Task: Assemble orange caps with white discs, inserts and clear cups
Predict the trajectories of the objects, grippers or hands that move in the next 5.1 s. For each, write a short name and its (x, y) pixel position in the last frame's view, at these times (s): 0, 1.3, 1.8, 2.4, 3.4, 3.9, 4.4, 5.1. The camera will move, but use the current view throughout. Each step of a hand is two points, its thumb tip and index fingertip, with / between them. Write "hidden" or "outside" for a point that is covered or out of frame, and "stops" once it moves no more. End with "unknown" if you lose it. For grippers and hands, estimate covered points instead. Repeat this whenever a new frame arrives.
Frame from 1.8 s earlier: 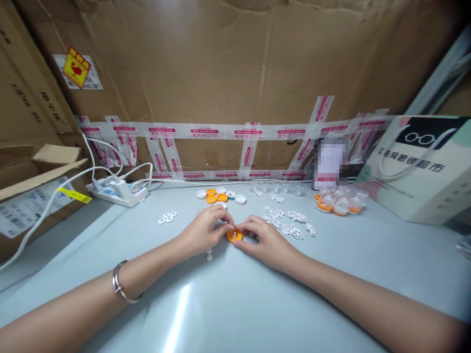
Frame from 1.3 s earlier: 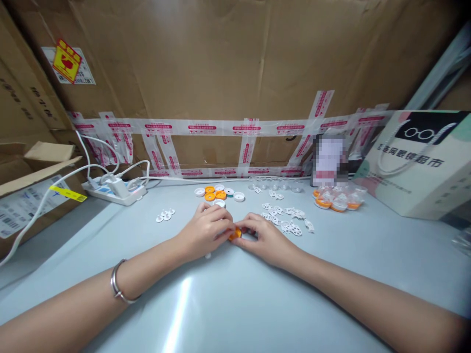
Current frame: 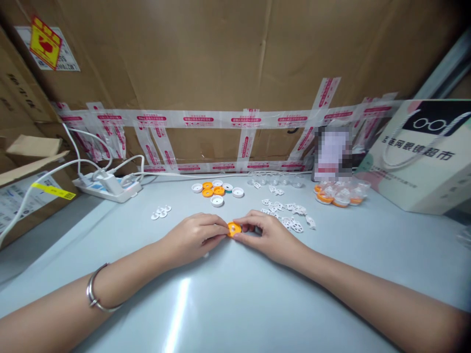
small white disc: hidden hidden hidden hidden hidden (190, 236) (213, 225) (222, 231)
left hand: (222, 234)/(232, 235) (221, 240)/(237, 235) (222, 240)/(238, 234) (222, 244)/(235, 239) (188, 237)/(198, 236) (189, 237)/(193, 238) (209, 225)/(215, 229) (222, 233)/(224, 237)
right hand: (235, 236)/(230, 227) (237, 234)/(230, 233) (238, 236)/(229, 234) (236, 237)/(230, 239) (236, 242)/(227, 228) (233, 242)/(230, 229) (233, 240)/(228, 229) (231, 242)/(235, 233)

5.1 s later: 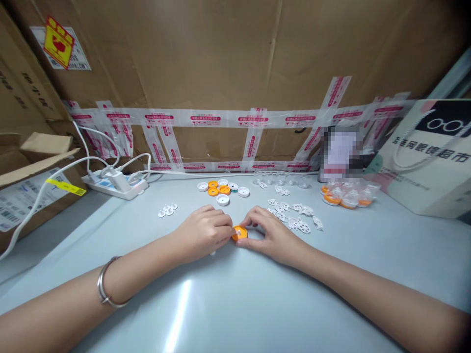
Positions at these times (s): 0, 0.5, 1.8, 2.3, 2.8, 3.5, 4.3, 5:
left hand: (230, 232)/(232, 236) (227, 233)/(234, 237) (212, 235)/(215, 239) (223, 225)/(225, 228) (236, 220)/(238, 221) (238, 231)/(239, 223) (239, 232)/(238, 215) (240, 232)/(238, 217)
right hand: (238, 241)/(242, 232) (238, 241)/(241, 232) (242, 242)/(243, 225) (242, 230)/(245, 221) (247, 223)/(239, 221) (252, 223)/(246, 226) (248, 226)/(241, 229) (251, 230)/(242, 232)

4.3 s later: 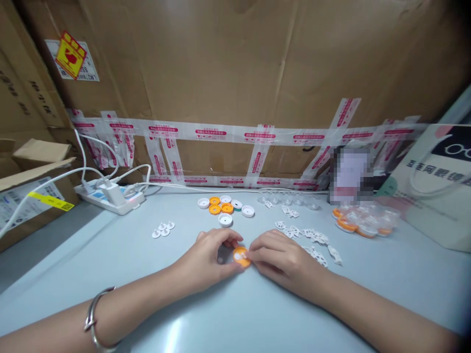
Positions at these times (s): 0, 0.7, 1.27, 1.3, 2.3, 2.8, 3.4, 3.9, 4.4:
white cup-shaped insert: (225, 220) (225, 220) (225, 220) (225, 220) (227, 219) (235, 236) (243, 252) stops
left hand: (245, 266)/(243, 243) (246, 267)/(243, 245) (243, 268)/(242, 253) (243, 269)/(242, 254) (226, 218)/(222, 221) (235, 234)/(230, 237) (246, 258)/(247, 243) (248, 267)/(250, 248) (249, 270)/(246, 254)
right hand: (256, 259)/(247, 262) (258, 263)/(248, 265) (252, 268)/(246, 261) (252, 269)/(246, 261) (247, 270)/(244, 257) (248, 270)/(242, 254) (248, 268)/(245, 256) (249, 270)/(243, 255) (249, 271)/(241, 255)

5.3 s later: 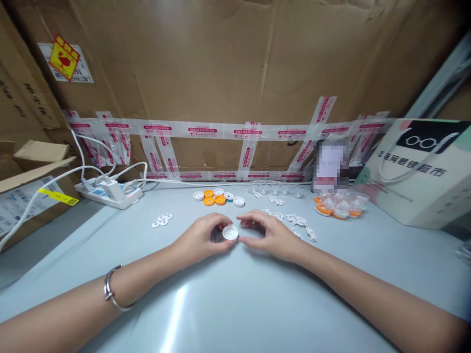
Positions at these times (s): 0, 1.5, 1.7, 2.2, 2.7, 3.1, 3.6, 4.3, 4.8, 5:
white perforated plate: hidden hidden hidden (271, 209) (227, 215) (225, 212) (225, 214) (229, 221) (233, 227) (233, 225)
white perforated plate: hidden hidden hidden hidden hidden hidden (272, 220) (252, 219) (242, 216) (240, 216)
left hand: (232, 241)/(234, 229) (231, 237)/(232, 227) (230, 237)/(231, 228) (232, 240)/(230, 225) (228, 224)/(229, 224) (224, 219)/(223, 222) (225, 222)/(224, 225) (224, 226)/(226, 231) stops
right hand: (242, 238)/(236, 220) (305, 224)/(307, 227) (295, 226)/(292, 222) (271, 211)/(269, 208) (231, 215)/(233, 214) (271, 212)/(272, 211) (270, 221)/(271, 220) (249, 215)/(246, 210) (241, 216)/(240, 210) (240, 220)/(238, 204)

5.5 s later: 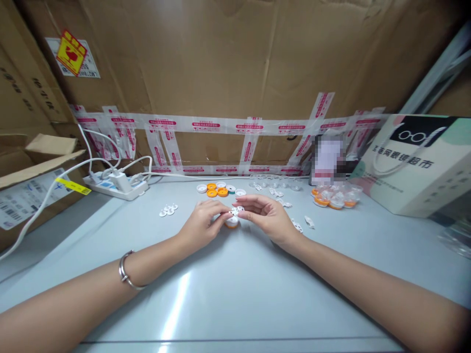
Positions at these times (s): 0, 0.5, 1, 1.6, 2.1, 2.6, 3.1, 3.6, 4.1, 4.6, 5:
white perforated plate: hidden hidden hidden hidden hidden hidden (272, 204) (256, 213) (250, 211) (241, 209) (237, 209)
left hand: (230, 215)/(234, 218) (234, 213)/(236, 216) (235, 212)/(234, 217) (236, 218)/(235, 224) (234, 222)/(239, 215) (225, 211)/(227, 214) (227, 211)/(228, 215) (230, 209)/(231, 208) (231, 210)/(231, 211) (232, 209)/(233, 215) (231, 208)/(232, 215)
right hand: (238, 215)/(236, 200) (239, 215)/(237, 201) (240, 214)/(238, 205) (237, 222)/(237, 217) (239, 215)/(239, 215) (279, 185)/(280, 187) (273, 204)/(275, 205) (252, 209)/(251, 212) (251, 213)/(249, 214) (241, 209)/(239, 201) (241, 211)/(234, 205)

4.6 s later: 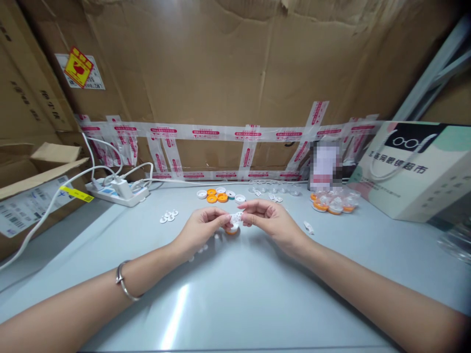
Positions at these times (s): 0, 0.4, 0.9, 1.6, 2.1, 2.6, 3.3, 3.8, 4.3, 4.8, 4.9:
left hand: (231, 215)/(233, 222) (230, 215)/(232, 222) (233, 217)/(234, 223) (235, 221)/(237, 225) (240, 221)/(240, 230) (237, 217)/(236, 227) (237, 221)/(234, 230) (237, 223)/(234, 230) (236, 220)/(235, 228) (237, 218)/(237, 223) (239, 225)/(236, 220)
right hand: (240, 216)/(238, 208) (240, 217)/(233, 211) (239, 221)/(235, 214) (242, 225)/(234, 219) (246, 231)/(242, 209) (243, 228)/(235, 216) (245, 229)/(237, 222) (244, 229)/(237, 224) (240, 220)/(237, 213) (238, 215)/(237, 210) (239, 215)/(239, 211)

